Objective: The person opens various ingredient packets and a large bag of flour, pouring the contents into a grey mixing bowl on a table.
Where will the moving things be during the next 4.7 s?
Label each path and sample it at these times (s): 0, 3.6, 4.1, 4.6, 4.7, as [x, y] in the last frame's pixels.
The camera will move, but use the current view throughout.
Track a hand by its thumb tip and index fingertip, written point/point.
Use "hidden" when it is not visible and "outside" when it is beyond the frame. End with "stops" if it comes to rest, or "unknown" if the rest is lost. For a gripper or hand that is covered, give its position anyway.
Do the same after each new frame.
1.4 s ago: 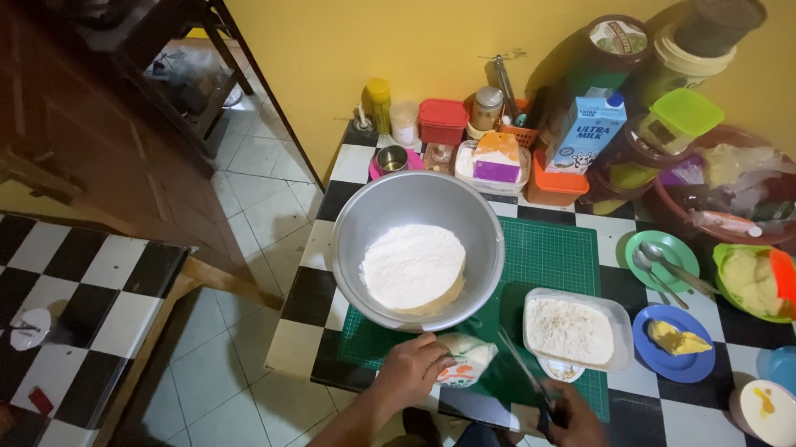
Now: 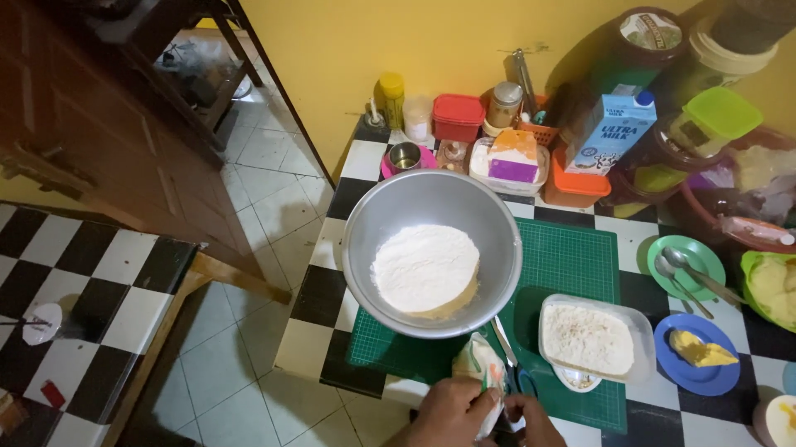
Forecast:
green and white flour bag: [480, 376] hidden hidden [461, 378] [462, 378]
right hand: [484, 434]/[503, 405] [465, 283]/[465, 284] [462, 275]/[465, 277] [479, 283]/[477, 287] [485, 286]/[482, 289]

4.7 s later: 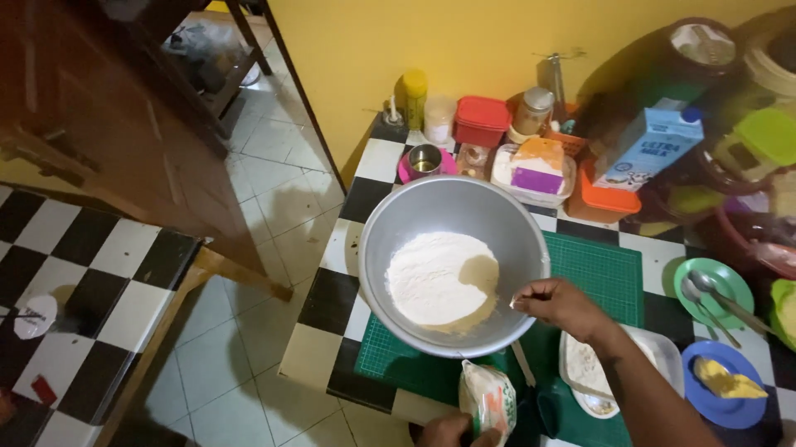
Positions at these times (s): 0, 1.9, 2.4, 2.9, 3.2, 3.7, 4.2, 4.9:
green and white flour bag: [488, 402] hidden hidden [412, 436] [524, 429] outside outside outside
small white plastic scrap: [512, 303] [384, 360] hidden hidden hidden hidden hidden hidden
right hand: [515, 306]/[512, 308] [386, 360]/[388, 361] [358, 329]/[364, 334] [466, 403]/[473, 411] [555, 431]/[552, 434] outside outside [752, 441]/[745, 446]

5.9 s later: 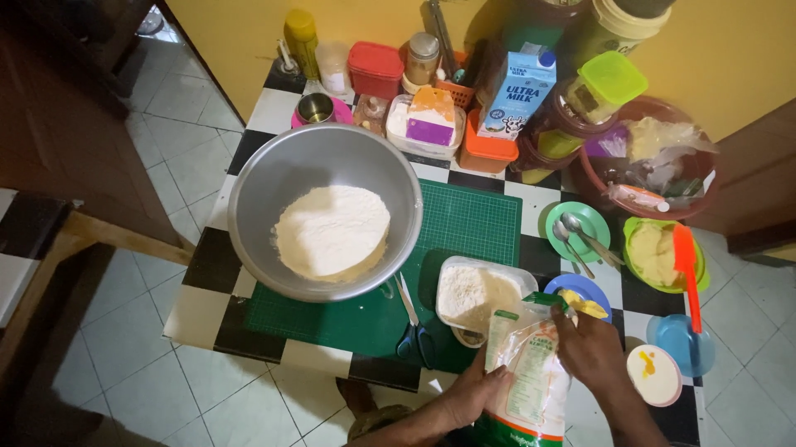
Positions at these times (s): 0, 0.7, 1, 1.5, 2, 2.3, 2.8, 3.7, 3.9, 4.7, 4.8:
green and white flour bag: [529, 374] [529, 368] [526, 364] [526, 365] [535, 368] [548, 371] [555, 374] [531, 361] [529, 357] [537, 359] [540, 359]
left hand: [504, 364]/[506, 335] [506, 362]/[507, 335] [502, 359]/[505, 340] [500, 361]/[506, 338] [512, 361]/[513, 341] [524, 362]/[520, 332] [530, 365]/[529, 337] [509, 355]/[509, 333] [506, 354]/[499, 324] [516, 355]/[515, 334] [517, 354]/[515, 335]
right hand: [558, 319]/[557, 313] [564, 328]/[554, 295] [556, 322]/[547, 290] [546, 302]/[545, 308] [559, 305]/[558, 307] [574, 296]/[585, 344] [574, 297]/[586, 340] [535, 279]/[551, 313] [536, 279]/[552, 313] [542, 281]/[550, 304] [543, 281]/[552, 305]

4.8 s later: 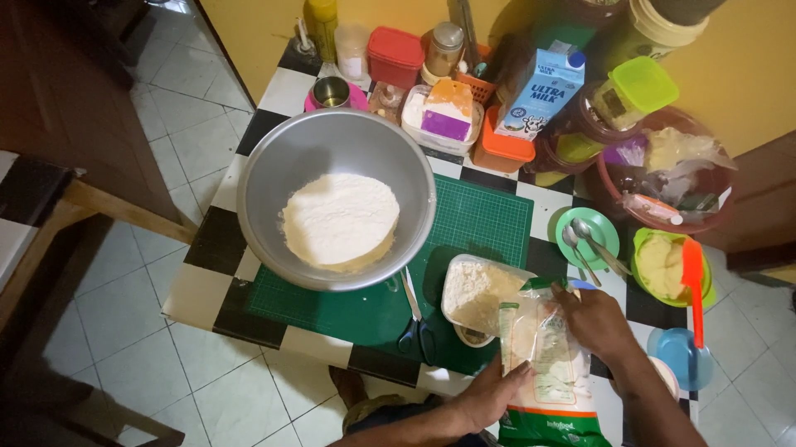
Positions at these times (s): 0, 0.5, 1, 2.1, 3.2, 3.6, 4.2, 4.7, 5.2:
green and white flour bag: [547, 364] [542, 362] [543, 363] [542, 362] [565, 373] [566, 374] [566, 374] [567, 373] [547, 360]
left hand: [527, 358]/[523, 338] [521, 360]/[520, 334] [524, 363]/[520, 337] [520, 362]/[515, 337] [545, 370]/[535, 342] [548, 372]/[538, 343] [551, 371]/[538, 343] [550, 372]/[537, 340] [528, 360]/[525, 337]
right hand: [556, 286]/[562, 310] [550, 289]/[550, 299] [549, 285]/[560, 318] [547, 285]/[550, 312] [576, 294]/[586, 330] [579, 296]/[596, 332] [581, 297]/[592, 334] [584, 298]/[594, 332] [554, 290]/[553, 296]

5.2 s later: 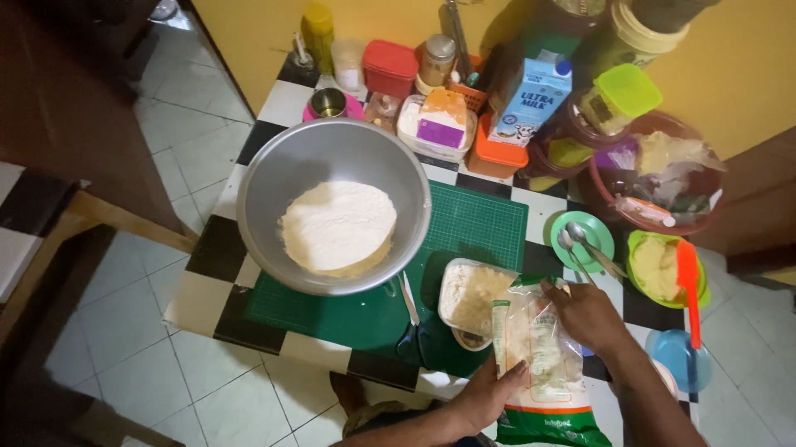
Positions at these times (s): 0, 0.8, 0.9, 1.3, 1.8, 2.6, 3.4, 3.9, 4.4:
green and white flour bag: [542, 360] [541, 360] [541, 361] [542, 361] [550, 364] [561, 371] [567, 376] [563, 375] [550, 364]
left hand: [522, 359]/[520, 337] [527, 361]/[517, 336] [528, 361]/[518, 338] [525, 361]/[522, 338] [531, 365]/[525, 343] [548, 373]/[540, 347] [553, 376]/[540, 348] [548, 375]/[543, 354] [536, 366]/[525, 342]
right hand: [548, 290]/[548, 297] [549, 282]/[563, 310] [550, 283]/[563, 311] [546, 283]/[568, 317] [557, 289]/[560, 309] [575, 294]/[577, 331] [581, 298]/[586, 335] [572, 296]/[590, 330] [555, 284]/[575, 320]

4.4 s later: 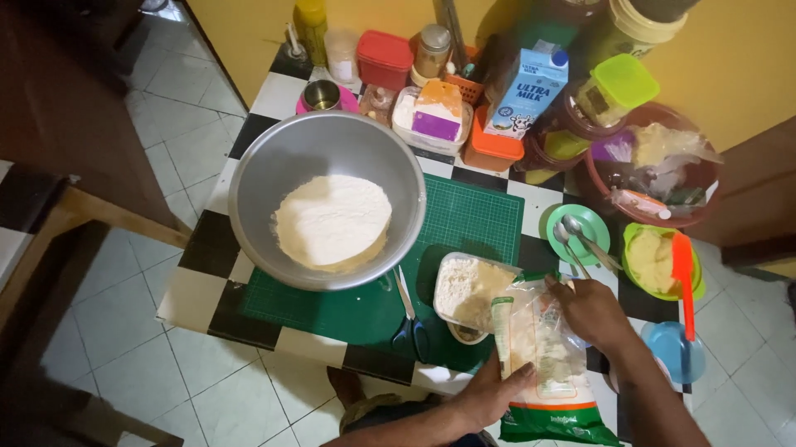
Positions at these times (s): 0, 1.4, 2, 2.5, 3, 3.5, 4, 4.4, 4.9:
green and white flour bag: [544, 358] [539, 355] [550, 360] [554, 362] [559, 363] [564, 364] stops
left hand: [529, 359]/[519, 336] [526, 357]/[513, 332] [536, 361]/[521, 336] [537, 365]/[527, 341] [542, 366]/[531, 339] [548, 366]/[536, 343] [552, 366]/[539, 344] [553, 363]/[543, 340] [558, 368]/[536, 333]
right hand: [549, 277]/[569, 313] [543, 276]/[559, 307] [556, 279]/[575, 317] [561, 283]/[578, 319] [567, 284]/[580, 319] [572, 288]/[589, 323] [577, 287]/[593, 325] [576, 285]/[589, 321] [574, 282]/[585, 318]

